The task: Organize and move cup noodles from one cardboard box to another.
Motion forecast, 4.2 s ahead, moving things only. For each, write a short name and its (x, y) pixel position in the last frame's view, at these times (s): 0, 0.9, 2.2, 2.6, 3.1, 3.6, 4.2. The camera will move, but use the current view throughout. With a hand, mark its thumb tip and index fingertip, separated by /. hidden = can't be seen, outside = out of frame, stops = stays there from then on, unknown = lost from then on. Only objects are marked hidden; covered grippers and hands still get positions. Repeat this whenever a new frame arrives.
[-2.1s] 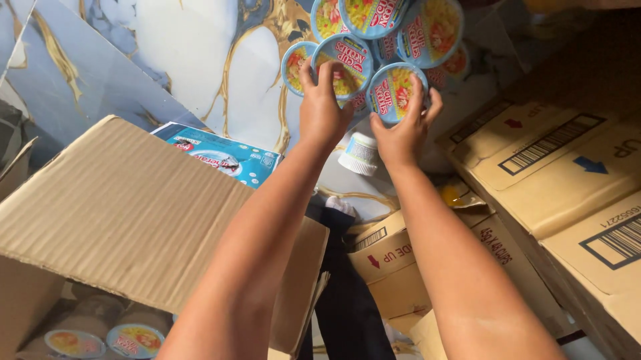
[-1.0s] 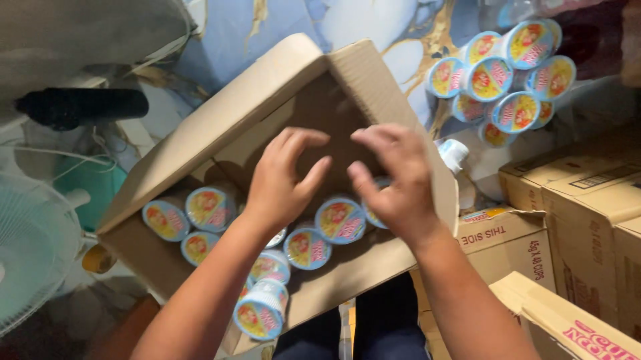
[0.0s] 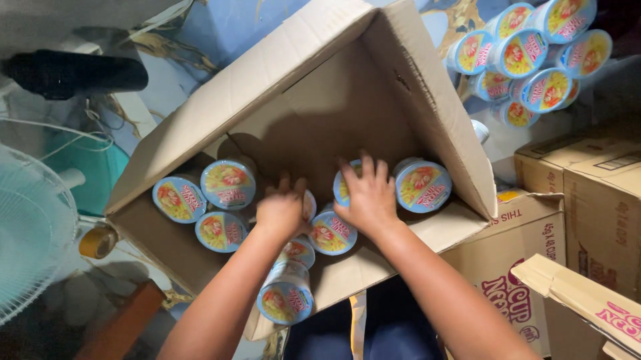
light blue noodle cup: (480, 131) hidden (436, 142) (445, 133) (472, 138) stops
light blue noodle cup: (297, 206) (582, 119) (512, 143) stops
light blue noodle cup: (355, 184) (613, 146) (563, 116) stops
light blue noodle cup: (228, 184) (228, 184) (228, 184) (228, 184) (228, 184) (228, 184) (243, 189)
left hand: (307, 234)/(302, 181) (542, 157)/(543, 80) (430, 153)/(437, 126) (429, 127)/(417, 126) (477, 119)/(470, 116) (440, 138)/(441, 115) (264, 213)/(243, 171)
right hand: (339, 206)/(340, 159) (592, 157)/outside (443, 151)/(452, 143) (451, 143)/(457, 142) (478, 148)/(475, 143) (552, 126)/(547, 119) (389, 217)/(382, 179)

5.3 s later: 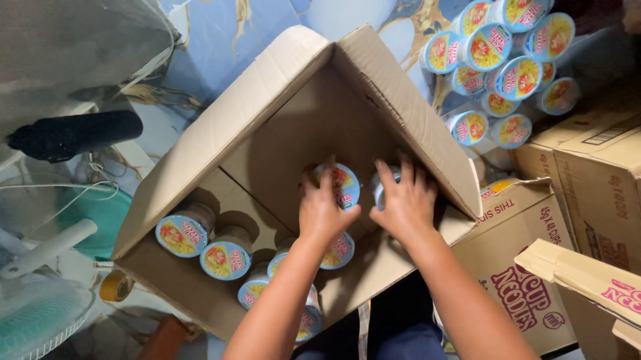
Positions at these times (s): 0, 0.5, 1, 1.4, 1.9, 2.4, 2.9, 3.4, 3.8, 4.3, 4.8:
light blue noodle cup: (337, 187) (420, 174) (497, 120) (506, 114) (493, 117) (506, 113) (521, 109) stops
light blue noodle cup: (393, 187) (474, 209) (510, 150) (534, 109) (558, 92) stops
light blue noodle cup: (225, 259) (225, 259) (225, 259) (225, 259) (225, 259) (225, 259) (225, 259) (261, 211) (295, 194) (312, 179) (530, 109)
light blue noodle cup: (337, 249) (337, 249) (337, 249) (337, 249) (337, 249) (337, 249) (337, 249) (342, 215) (346, 195) (372, 180) (545, 118)
left hand: (355, 208)/(330, 155) (428, 219)/(403, 128) (500, 153)/(504, 89) (505, 133)/(525, 88) (482, 125)/(468, 111) (595, 98)/(593, 91) (271, 211)/(244, 194) (273, 203)/(219, 186) (301, 208)/(276, 194) (295, 188)/(285, 170) (484, 112)/(494, 75)
right hand: (378, 215)/(382, 164) (455, 239)/(477, 188) (516, 137)/(525, 133) (519, 114)/(541, 104) (531, 120)/(548, 106) (595, 84)/(593, 77) (322, 257)/(298, 219) (335, 223)/(328, 198) (348, 185)/(350, 174) (394, 193)/(402, 185) (588, 141)/(604, 145)

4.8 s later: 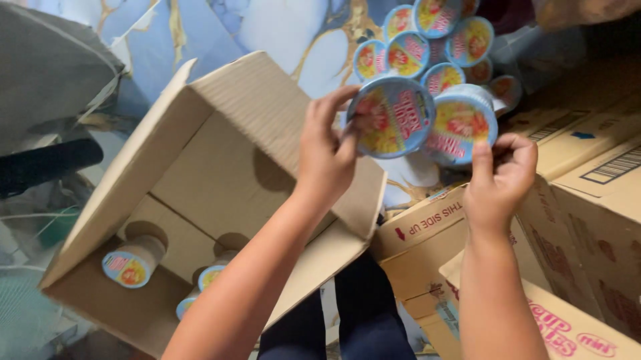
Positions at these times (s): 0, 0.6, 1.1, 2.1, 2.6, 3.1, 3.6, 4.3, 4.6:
light blue noodle cup: (391, 117) (464, 77) (479, 60) stops
light blue noodle cup: (460, 125) (507, 89) (532, 55) (532, 55) (532, 55) (532, 55) (532, 55) (532, 55) hidden
light blue noodle cup: (128, 267) (128, 267) (128, 267) (104, 254) (168, 219) (201, 198) (230, 143) (470, 51) (532, 40)
light blue noodle cup: (212, 278) (212, 278) (212, 278) (212, 278) (229, 233) (257, 200) (333, 154) (482, 95) hidden
left hand: (354, 124)/(352, 89) (445, 84)/(440, 66) (454, 117)/(459, 93) (179, 237)/(146, 225) (216, 225)/(167, 205) (240, 208)/(196, 184) (288, 193)/(198, 132) (468, 92)/(444, 28) (506, 84)/(499, 19)
right hand: (478, 143)/(494, 146) (517, 103)/(517, 106) (496, 108)/(503, 105) (216, 291)/(201, 247) (245, 217)/(244, 208) (274, 187)/(279, 180) (377, 157)/(378, 146) (490, 114)/(496, 117) (509, 103)/(522, 96)

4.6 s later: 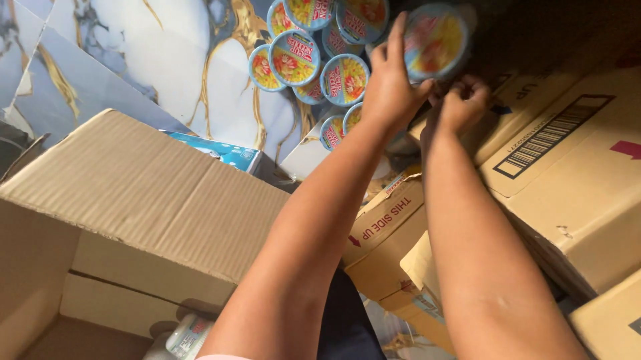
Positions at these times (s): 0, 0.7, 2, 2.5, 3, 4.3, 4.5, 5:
light blue noodle cup: outside outside outside outside (338, 178) hidden hidden hidden
light blue noodle cup: (188, 336) (188, 336) (185, 330) (214, 306) (390, 164) (391, 177) stops
left hand: (433, 85)/(396, 12) (259, 217)/(258, 197) (162, 359)/(172, 334) outside/(106, 298) (332, 169)/(316, 149) (291, 326)/(295, 318) outside outside
right hand: (455, 87)/(468, 75) (294, 196)/(293, 190) (199, 349)/(176, 310) (219, 347)/(230, 256) (399, 175)/(381, 172) (293, 302)/(284, 300) (267, 356)/(259, 352) outside

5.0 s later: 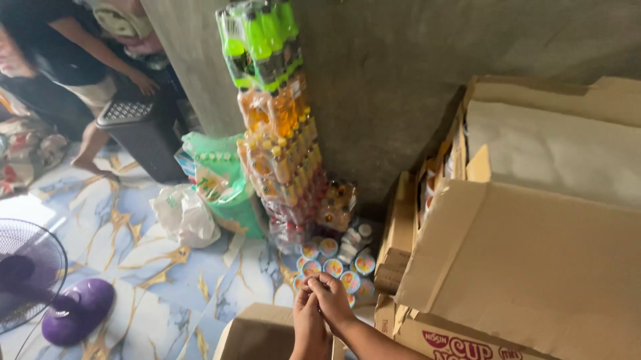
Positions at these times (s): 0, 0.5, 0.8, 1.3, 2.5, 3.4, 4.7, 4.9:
thin cardboard divider sheet: (556, 155) (556, 155) (556, 155) (571, 158) (544, 84) (334, 292) (264, 352) (456, 256)
left hand: (317, 289)/(318, 285) (446, 203)/(449, 194) (550, 167)/(542, 151) (475, 167)/(462, 135) (549, 32)/(568, 11) outside outside (320, 348)/(315, 340)
right hand: (312, 281)/(305, 285) (456, 193)/(448, 189) (558, 150)/(553, 143) (553, 174)/(554, 162) (581, 143)/(602, 123) (373, 270)/(353, 269) (351, 356)/(329, 340) (340, 354)/(322, 333)

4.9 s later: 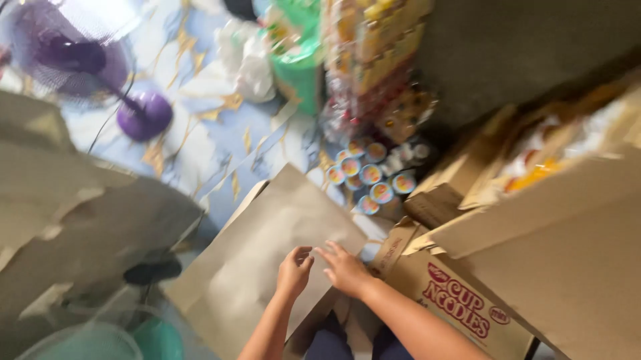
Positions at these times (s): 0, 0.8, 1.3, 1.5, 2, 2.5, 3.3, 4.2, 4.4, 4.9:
black-lidded noodle cup: hidden outside hidden hidden hidden (560, 134) (571, 6) (333, 177) (331, 181) (341, 164)
black-lidded noodle cup: hidden hidden hidden hidden hidden (578, 156) outside (366, 184) (366, 185) (364, 170)
left hand: (311, 257)/(309, 249) outside (615, 138)/(607, 116) (587, 140)/(588, 118) (564, 141)/(573, 117) (582, 147)/(594, 106) (586, 18)/outside (348, 178)/(321, 171) (345, 181)/(320, 176) (349, 169)/(328, 160)
right hand: (326, 272)/(317, 248) outside (595, 142)/(578, 142) (573, 147)/(565, 140) (586, 136)/(546, 143) (582, 155)/(561, 136) (592, 97)/outside (356, 191)/(375, 175) (356, 191)/(376, 178) (354, 177)/(372, 164)

